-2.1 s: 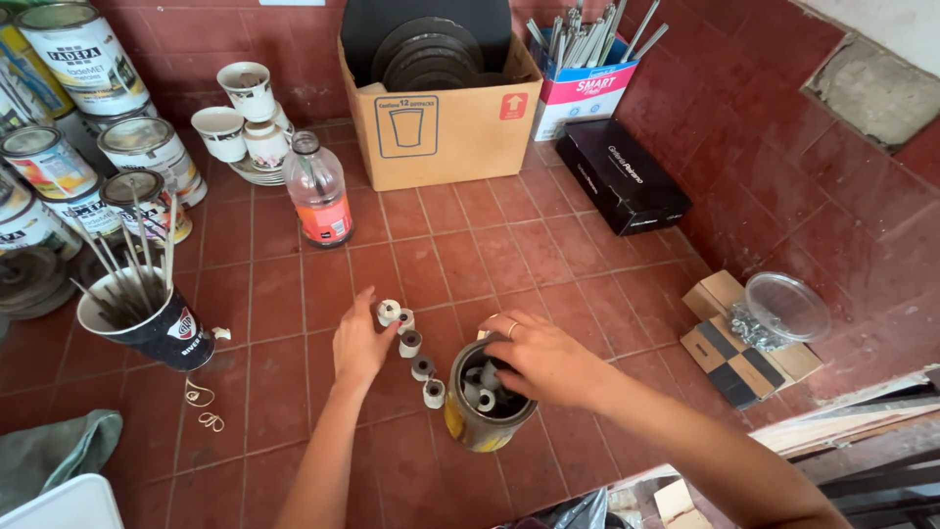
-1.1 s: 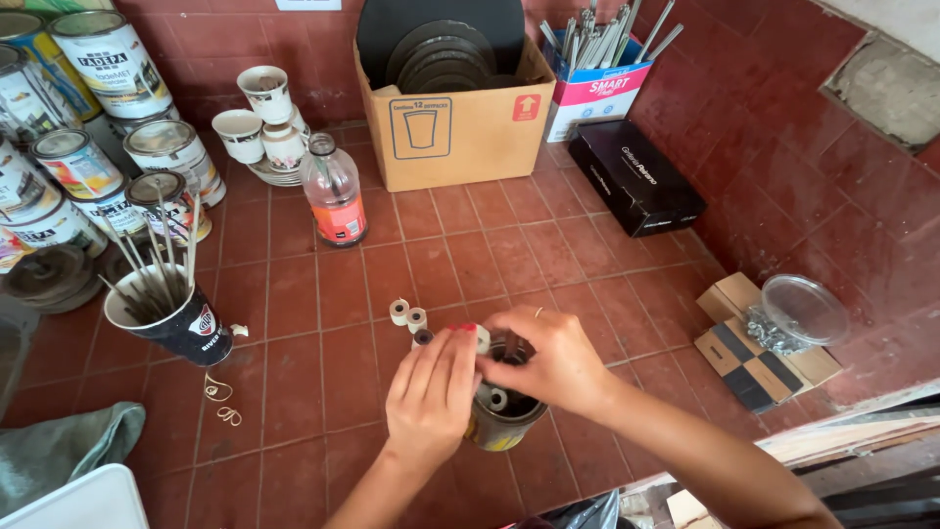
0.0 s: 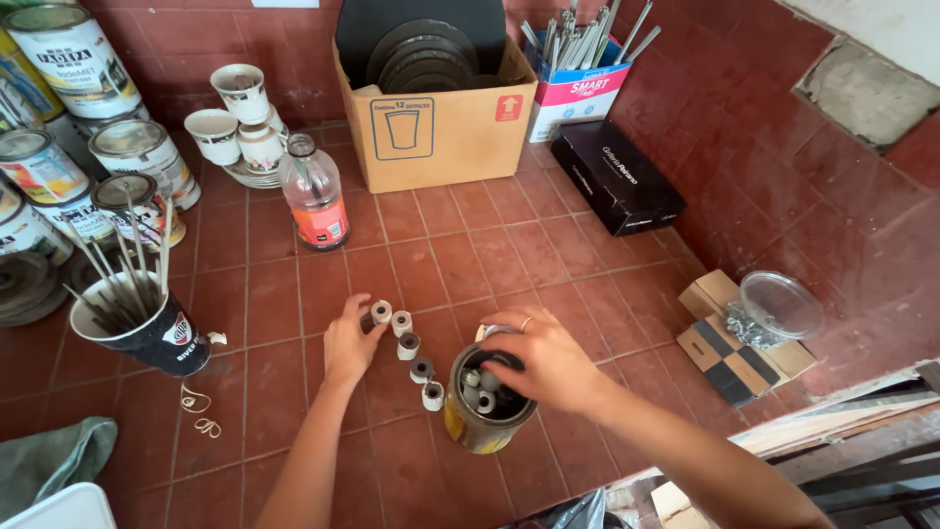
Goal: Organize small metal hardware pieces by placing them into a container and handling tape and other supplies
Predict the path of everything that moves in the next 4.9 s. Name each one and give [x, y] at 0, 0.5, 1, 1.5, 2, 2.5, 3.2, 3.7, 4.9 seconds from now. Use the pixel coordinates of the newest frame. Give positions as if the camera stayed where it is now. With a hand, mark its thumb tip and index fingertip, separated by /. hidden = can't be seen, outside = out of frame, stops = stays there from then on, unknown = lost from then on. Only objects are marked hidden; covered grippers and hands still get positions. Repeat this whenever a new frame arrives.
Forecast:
small white cylindrical spacer: [380, 312] [466, 321] [502, 372] [519, 383] hidden hidden hidden hidden hidden
small white cylindrical spacer: [401, 322] [401, 322] [401, 322] [401, 322] [398, 314] [479, 341] [506, 376] [504, 396] hidden
small gray-topped cylindrical spacer: [408, 345] [408, 345] [408, 345] [408, 345] [408, 345] [408, 345] [408, 345] [408, 345] [497, 376]
left hand: [383, 326]/[369, 296] [456, 338]/[448, 283] [468, 380]/[470, 320] [396, 332]/[396, 303] [398, 327]/[383, 295] [484, 362]/[456, 304] [413, 350]/[405, 312] [410, 356]/[400, 319] [404, 362]/[405, 323]
right hand: [489, 367]/[483, 351] [472, 360]/[478, 308] [502, 392]/[502, 357] [508, 396]/[506, 378] [503, 384]/[499, 353] [489, 376]/[495, 317] [508, 394]/[503, 361] [509, 383]/[512, 374] [494, 396]/[488, 355]

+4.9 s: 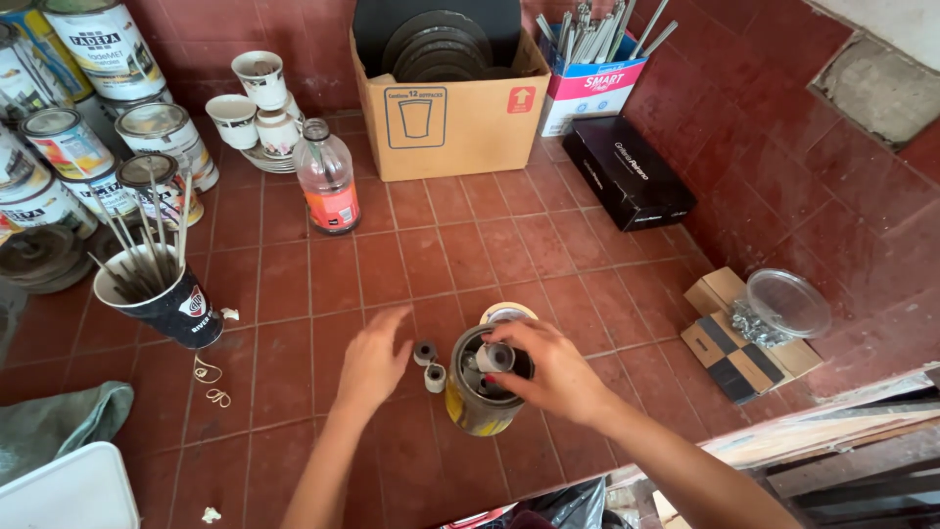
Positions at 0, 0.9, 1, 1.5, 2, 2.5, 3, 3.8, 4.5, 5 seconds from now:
small gray cylindrical spacer: [425, 353] [418, 322] [437, 325] [499, 356] [492, 370] [509, 377] hidden hidden hidden hidden
small white cylindrical spacer: [435, 378] [435, 378] [435, 378] [435, 378] [433, 378] [421, 359] [493, 360] [493, 384] hidden hidden
left hand: [408, 343]/[410, 306] [425, 338]/[397, 295] [445, 339]/[413, 291] [490, 383]/[456, 315] [431, 395]/[425, 351] [423, 372]/[402, 335] [483, 376]/[481, 346] [505, 438]/[447, 351] [489, 434]/[440, 364] [483, 436]/[439, 368]
right hand: [493, 377]/[488, 336] [496, 360]/[492, 333] [483, 368]/[483, 329] [491, 369]/[490, 328] [485, 387]/[492, 359] [527, 346]/[521, 342] [486, 393]/[494, 343] [488, 397]/[499, 354] [479, 422]/[508, 361] [493, 425]/[514, 394]

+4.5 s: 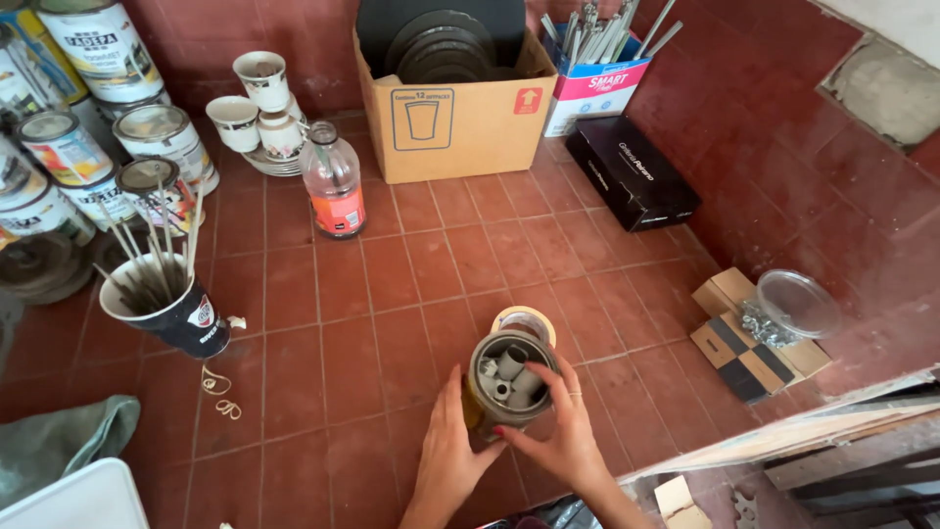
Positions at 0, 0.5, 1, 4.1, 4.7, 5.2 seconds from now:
open yellow and gray metal can: [507, 385] [506, 384] [533, 373] [698, 221] [716, 219] [716, 219]
left hand: [508, 440]/[457, 370] [501, 442]/[455, 374] [523, 400]/[488, 362] unknown
right hand: [499, 429]/[527, 367] [512, 432]/[533, 399] [541, 421]/[560, 398] [695, 231]/[715, 216] [782, 311]/[838, 279] [747, 329]/[839, 301]

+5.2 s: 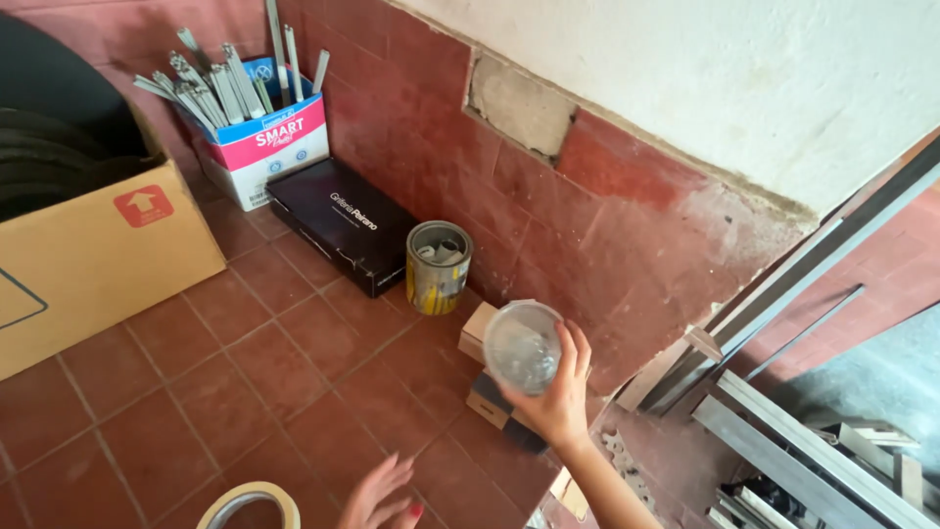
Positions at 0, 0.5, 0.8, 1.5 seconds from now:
clear plastic tub of screws: [524, 347] [462, 422] [430, 444] [391, 479]
long plain cardboard box: [486, 335] [486, 335] [513, 350] [512, 357]
left hand: [417, 512]/[393, 454] [445, 469]/[425, 401] [409, 510]/[371, 429] outside/[331, 472]
right hand: [501, 382]/[561, 323] [476, 510]/[517, 362] [543, 387]/[558, 346] [523, 394]/[555, 363]

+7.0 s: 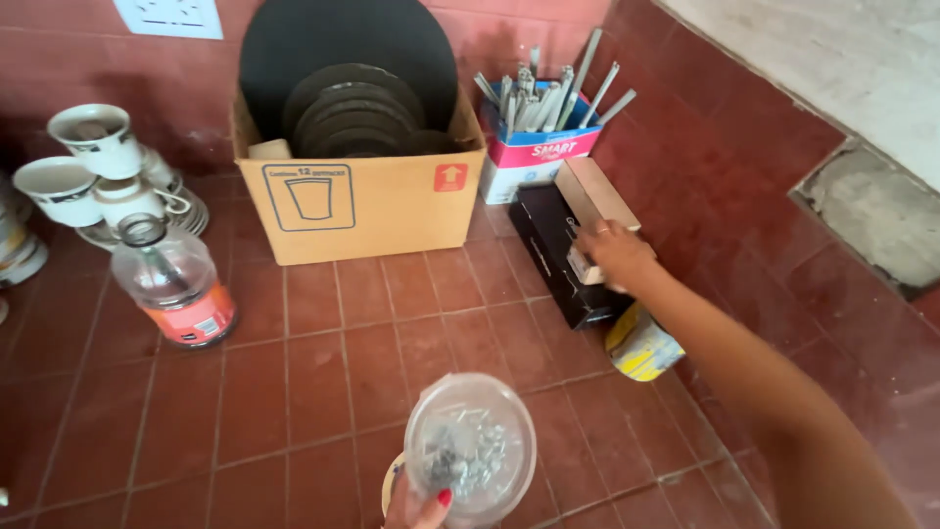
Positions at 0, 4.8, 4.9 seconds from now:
clear plastic tub of screws: [470, 448] [591, 157] [591, 157]
black and tan checkered box: [590, 260] [610, 251] [610, 251]
right hand: [601, 269]/[575, 232] [486, 194]/[533, 182] [489, 194]/[528, 174]

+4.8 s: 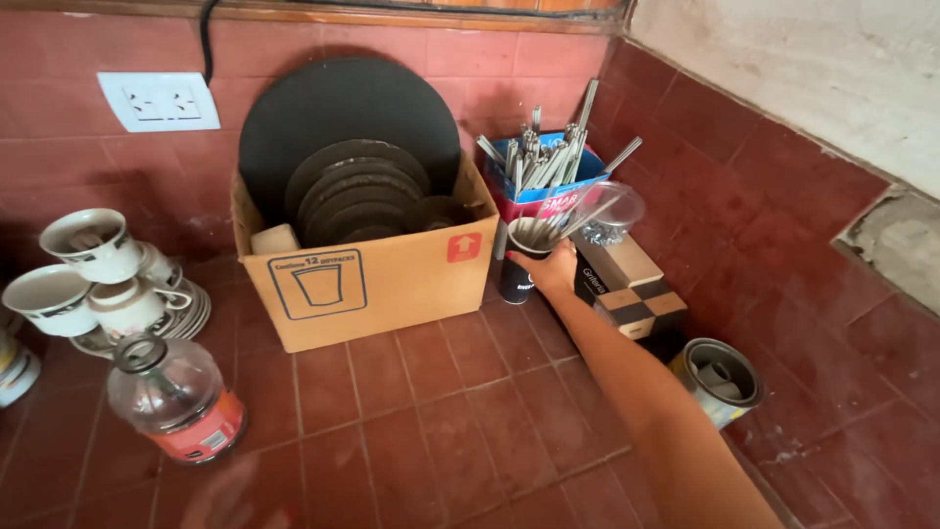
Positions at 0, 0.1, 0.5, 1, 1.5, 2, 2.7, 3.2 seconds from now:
black paper cup with metal rods: [526, 262] [524, 259] [539, 248] stops
large cardboard box of black discs: [372, 264] [372, 264] [372, 264] [371, 269] [417, 265] [404, 255] [416, 265] [416, 265]
right hand: [504, 258]/[552, 241] [508, 259]/[546, 234] [409, 278]/[441, 231] [415, 282]/[466, 264] [475, 232]/[501, 229] [482, 245]/[496, 220] [641, 425]/[619, 403] unknown

